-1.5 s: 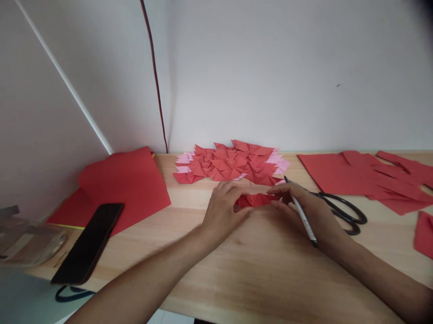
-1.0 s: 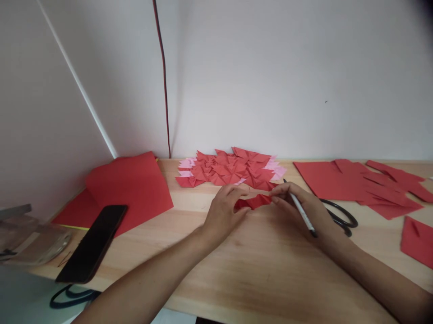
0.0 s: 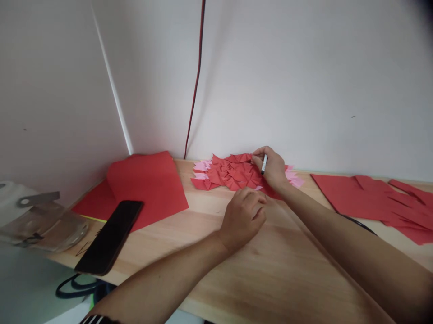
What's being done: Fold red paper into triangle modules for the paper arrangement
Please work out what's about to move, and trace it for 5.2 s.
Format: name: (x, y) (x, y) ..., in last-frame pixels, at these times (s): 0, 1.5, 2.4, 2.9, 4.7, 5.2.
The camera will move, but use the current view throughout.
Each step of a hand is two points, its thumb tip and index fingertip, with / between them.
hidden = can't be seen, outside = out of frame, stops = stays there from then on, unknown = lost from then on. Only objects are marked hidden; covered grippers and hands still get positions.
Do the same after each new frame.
white pen with black ends: (265, 163) hidden (314, 188) stops
red paper sheet: (344, 195) (344, 195) (344, 195) (344, 195) (346, 192) (333, 204)

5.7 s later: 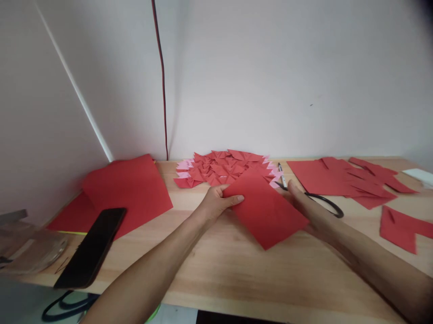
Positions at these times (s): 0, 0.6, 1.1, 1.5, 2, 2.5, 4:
red paper sheet: (265, 208) (254, 209) (253, 199) (265, 198) (271, 224) (266, 215) (257, 211)
left hand: (246, 198)/(246, 192) (238, 190)/(233, 190) (245, 196)/(241, 193) (243, 199)/(249, 200) (259, 241)/(259, 246) (252, 238)/(254, 242) (252, 226)/(260, 203)
right hand: (274, 192)/(256, 202) (263, 211)/(267, 223) unknown

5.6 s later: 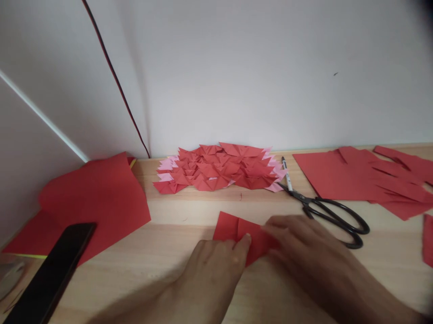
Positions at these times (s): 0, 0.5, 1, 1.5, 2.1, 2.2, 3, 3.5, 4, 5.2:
right hand: (280, 243)/(266, 236) (278, 290)/(257, 262) (283, 294)/(268, 263) (290, 285)/(280, 257) (295, 288)/(269, 261) (286, 291)/(262, 261) (275, 307)/(266, 257) (277, 301)/(268, 255) (282, 300)/(265, 258) (259, 304)/(242, 264)

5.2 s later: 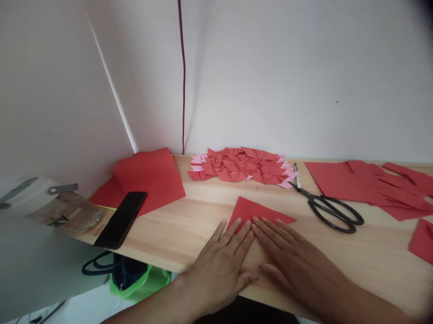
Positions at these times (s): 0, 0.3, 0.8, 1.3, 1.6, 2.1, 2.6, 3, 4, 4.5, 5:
left hand: (257, 277)/(258, 234) (255, 277)/(257, 236) (258, 276)/(257, 234) (250, 278)/(249, 238) (273, 289)/(266, 240) (272, 286)/(267, 241) unknown
right hand: (266, 255)/(256, 229) (256, 233)/(251, 208) (260, 267)/(253, 230) (280, 258)/(278, 224) (280, 258)/(277, 226) (267, 225)/(280, 237) (267, 230)/(278, 233) (270, 229)/(284, 236) (293, 219)/(316, 237) (301, 215)/(320, 230) (274, 248)/(261, 229)

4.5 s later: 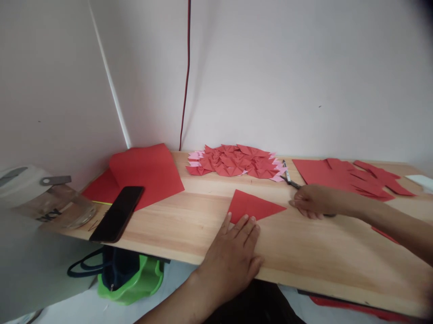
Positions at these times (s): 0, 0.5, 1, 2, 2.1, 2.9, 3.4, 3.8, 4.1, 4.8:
left hand: (265, 259)/(261, 227) (264, 260)/(261, 227) (252, 264)/(250, 232) (271, 261)/(261, 227) (271, 261)/(262, 227) (269, 260)/(262, 227) (265, 257)/(261, 228) (260, 255)/(258, 229) (261, 252)/(255, 227) (257, 252)/(253, 229)
right hand: (290, 203)/(306, 215) (269, 233)/(256, 217) (268, 233)/(255, 217) (287, 231)/(279, 209) (278, 232)/(267, 209) (261, 238)/(250, 209) (282, 240)/(276, 211) (286, 248)/(280, 221) (270, 249)/(261, 219) (262, 230)/(254, 205)

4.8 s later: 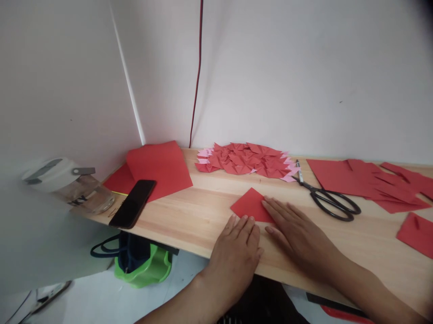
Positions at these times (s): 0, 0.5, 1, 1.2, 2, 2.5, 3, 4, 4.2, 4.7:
red paper sheet: (256, 207) (266, 220) (264, 219) (264, 219) (265, 219) (265, 218) (265, 218) (265, 219) stops
left hand: (262, 249)/(260, 227) (255, 230)/(256, 216) (260, 235)/(254, 213) (262, 234)/(254, 209) (263, 239)/(258, 210) (263, 241)/(253, 203) (258, 242)/(252, 201) (255, 234)/(254, 206) (251, 225)/(256, 208) (264, 232)/(254, 207)
right hand: (269, 228)/(262, 204) (276, 263)/(272, 230) (267, 266)/(262, 235) (264, 266)/(262, 235) (270, 274)/(266, 241) (254, 249)/(252, 222) (251, 241)/(247, 214) (256, 251)/(252, 222) (261, 261)/(257, 229) (273, 293)/(262, 259)

